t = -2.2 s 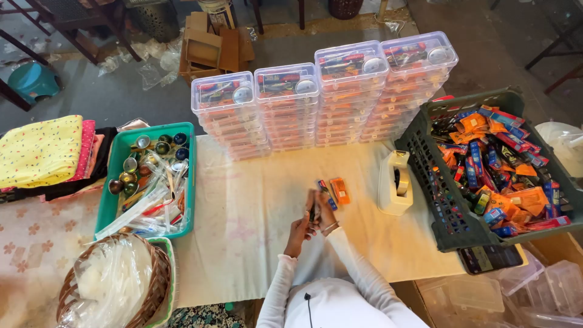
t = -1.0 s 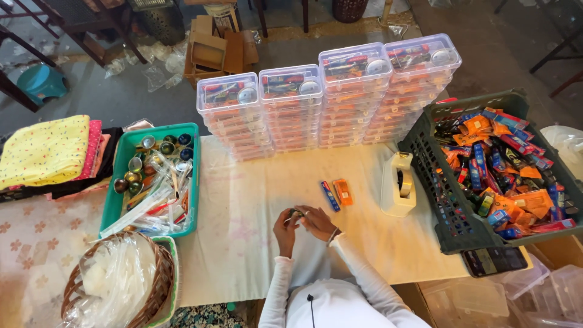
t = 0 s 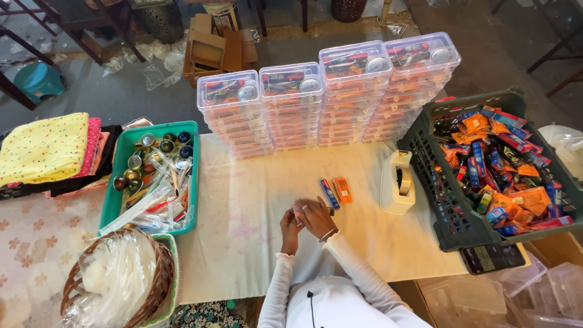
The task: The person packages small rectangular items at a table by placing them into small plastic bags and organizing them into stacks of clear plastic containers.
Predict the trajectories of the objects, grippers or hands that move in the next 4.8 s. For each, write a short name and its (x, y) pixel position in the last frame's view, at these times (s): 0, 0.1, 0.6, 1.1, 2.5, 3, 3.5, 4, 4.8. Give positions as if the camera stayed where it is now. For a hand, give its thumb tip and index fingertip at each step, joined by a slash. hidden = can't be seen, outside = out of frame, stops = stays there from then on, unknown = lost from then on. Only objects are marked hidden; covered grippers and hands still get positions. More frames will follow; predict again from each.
small black and green packet: (302, 218) (301, 217) (305, 216) (297, 213) (313, 219) (302, 217) (307, 216) (297, 209) (310, 229)
small pinkish-brown cloth: (300, 212) (298, 212) (308, 229) (306, 226) (314, 236) (310, 223) (321, 212) (308, 226) (316, 205)
left hand: (297, 214)/(299, 207) (295, 214)/(296, 208) (296, 212)/(293, 204) (287, 209)/(286, 203) (309, 216)/(311, 208) (292, 212)/(288, 208) (294, 213)/(296, 216) (297, 212)/(303, 211) (312, 226)/(316, 226)
right hand: (298, 214)/(302, 206) (299, 212)/(301, 203) (316, 210)/(313, 215) (303, 221)/(311, 217) (306, 223)/(308, 225) (301, 224)/(311, 218) (315, 208)/(319, 205) (304, 214)/(312, 208) (311, 214)/(309, 209)

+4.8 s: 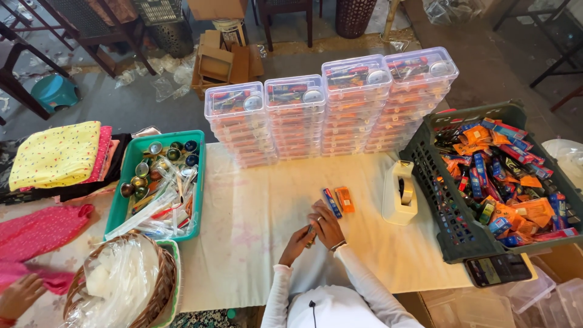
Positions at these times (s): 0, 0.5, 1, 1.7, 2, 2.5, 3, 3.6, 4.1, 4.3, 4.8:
small black and green packet: (312, 235) (316, 228) (308, 228) (309, 227) (307, 224) (307, 220) (304, 222) (303, 223) (305, 224) (306, 226) (297, 218)
small pinkish-brown cloth: (317, 210) (320, 216) (312, 216) (321, 220) (318, 221) (316, 215) (316, 222) (315, 232) (316, 230) (313, 224) (310, 222)
left hand: (314, 232)/(317, 232) (315, 231)/(318, 231) (308, 225)/(310, 223) (298, 221)/(301, 219) (302, 223)/(303, 220) (297, 220)/(303, 216) (298, 219)/(300, 218) (301, 223)/(295, 211) (302, 222)/(299, 215) (303, 221)/(302, 217) (301, 219)/(305, 214)
right hand: (312, 220)/(310, 214) (321, 213)/(322, 210) (315, 218)/(317, 210) (318, 218)/(320, 215) (319, 215)/(320, 213) (318, 216)/(322, 208) (315, 217)/(316, 212) (314, 223)/(317, 217) (316, 221)/(317, 219) (313, 224)/(317, 213) (313, 219)/(313, 216)

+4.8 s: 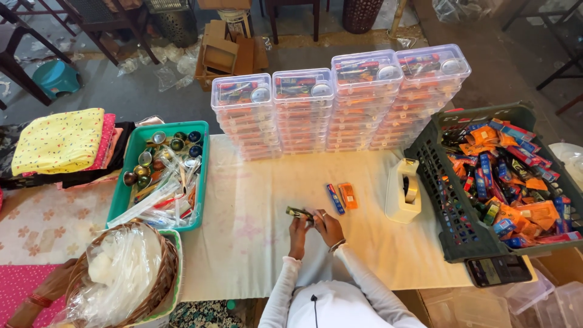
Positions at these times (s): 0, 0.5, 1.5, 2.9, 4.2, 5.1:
small black and green packet: (299, 213) (309, 225) (316, 228) (308, 216) (300, 215) (319, 227)
small pinkish-brown cloth: (312, 218) (308, 208) (324, 224) (320, 224) (314, 213) (320, 209)
left hand: (302, 215)/(306, 210) (315, 226)/(315, 225) (318, 227)/(318, 222) (305, 217)/(308, 215) (304, 216)/(310, 209) (324, 233)/(315, 207)
right hand: (315, 215)/(314, 212) (311, 220)/(307, 209) (327, 212)/(329, 222) (325, 211)/(325, 213) (324, 212)/(316, 222) (321, 214)/(324, 202)

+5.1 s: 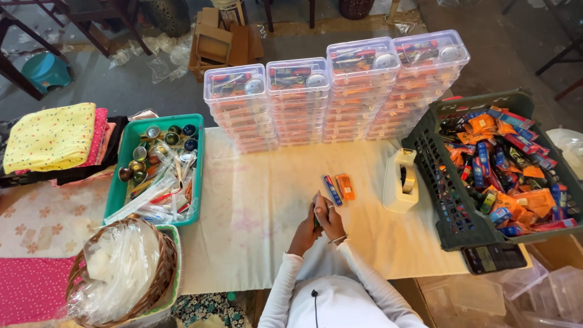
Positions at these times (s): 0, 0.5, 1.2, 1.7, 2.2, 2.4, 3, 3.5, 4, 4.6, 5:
small black and green packet: (316, 220) (311, 225) (307, 241) (301, 245) (303, 244) (303, 244) (302, 248) (303, 250) (307, 239) (296, 219) (291, 215)
small pinkish-brown cloth: (318, 202) (316, 213) (304, 221) (296, 225) (298, 225) (299, 226) (299, 229) (300, 230) (305, 219) (304, 197) (290, 196)
left hand: (321, 227)/(312, 200) (319, 226)/(313, 207) (302, 216)/(307, 223) (294, 222)/(298, 227) (298, 221)/(304, 223) (298, 221)/(305, 224) (298, 224)/(304, 227) (299, 225)/(305, 229) (303, 220)/(305, 218) (295, 206)/(305, 205) (283, 201)/(292, 200)
right hand: (318, 208)/(322, 195) (322, 224)/(314, 210) (507, 273)/(515, 263) (499, 262)/(509, 254) (491, 262)/(499, 256) (499, 263)/(507, 255) (494, 262)/(511, 256) (502, 265)/(511, 265) (488, 234)/(510, 229) (305, 194)/(307, 191) (297, 205)/(299, 191)

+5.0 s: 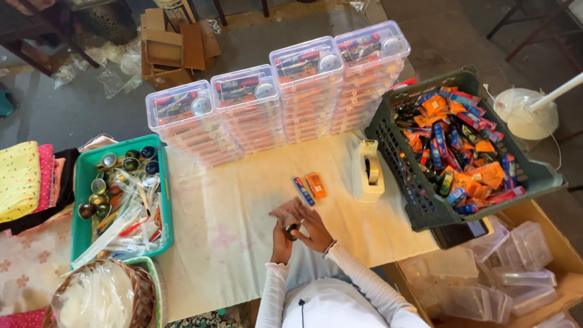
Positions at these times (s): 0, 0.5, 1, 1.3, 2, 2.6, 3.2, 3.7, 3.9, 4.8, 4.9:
small black and green packet: (291, 231) (311, 224) (303, 221) (302, 223) (301, 225) (302, 226) (283, 198) (301, 214) (290, 199) (298, 217) (302, 219)
small pinkish-brown cloth: (287, 211) (302, 205) (301, 198) (304, 198) (307, 204) (296, 203) (304, 195) (301, 196) (291, 204) (299, 205) (304, 206)
left hand: (280, 215)/(289, 213) (313, 224)/(302, 209) (296, 222)/(309, 222) (305, 230)/(298, 222) (294, 224)/(302, 236) (308, 230)/(307, 230) (287, 209)/(284, 202) (307, 224)/(299, 211) (297, 218)/(287, 207) (297, 219)/(307, 226) (300, 221)/(306, 226)
right hand: (296, 223)/(296, 208) (305, 202)/(305, 197) (307, 182)/(299, 190) (310, 183)/(301, 191) (319, 184)/(310, 195) (292, 204)/(293, 200) (324, 188)/(308, 190) (314, 190)/(303, 193) (309, 193)/(292, 202) (302, 198)/(296, 202) (307, 195)/(301, 201)

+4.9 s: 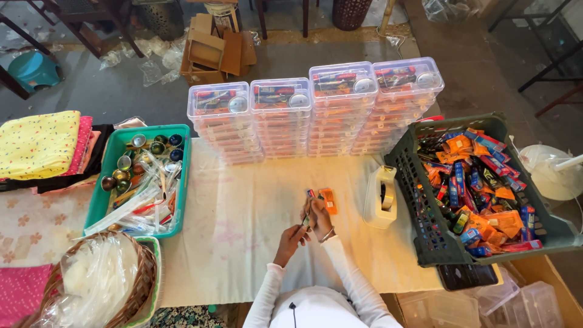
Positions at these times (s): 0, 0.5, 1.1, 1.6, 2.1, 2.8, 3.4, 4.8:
small black and green packet: (305, 223) (307, 225) (302, 227) (306, 226) (305, 226) (307, 210) (297, 223) (295, 231)
small pinkish-brown cloth: (309, 210) (311, 208) (309, 211) (309, 214) (309, 213) (299, 223) (304, 230) (304, 241)
left hand: (303, 225)/(308, 231) (304, 228)/(306, 234) (308, 232)/(305, 233) (303, 226)/(310, 234) (309, 236)/(301, 231) (304, 227)/(305, 238) (292, 221)/(291, 210) (289, 227)/(292, 221)
right hand: (314, 200)/(307, 205) (316, 201)/(310, 202) (311, 205)/(308, 210) (317, 204)/(309, 208) (313, 208)/(309, 208) (307, 211)/(300, 214) (295, 237)/(299, 235) (299, 239)/(302, 245)

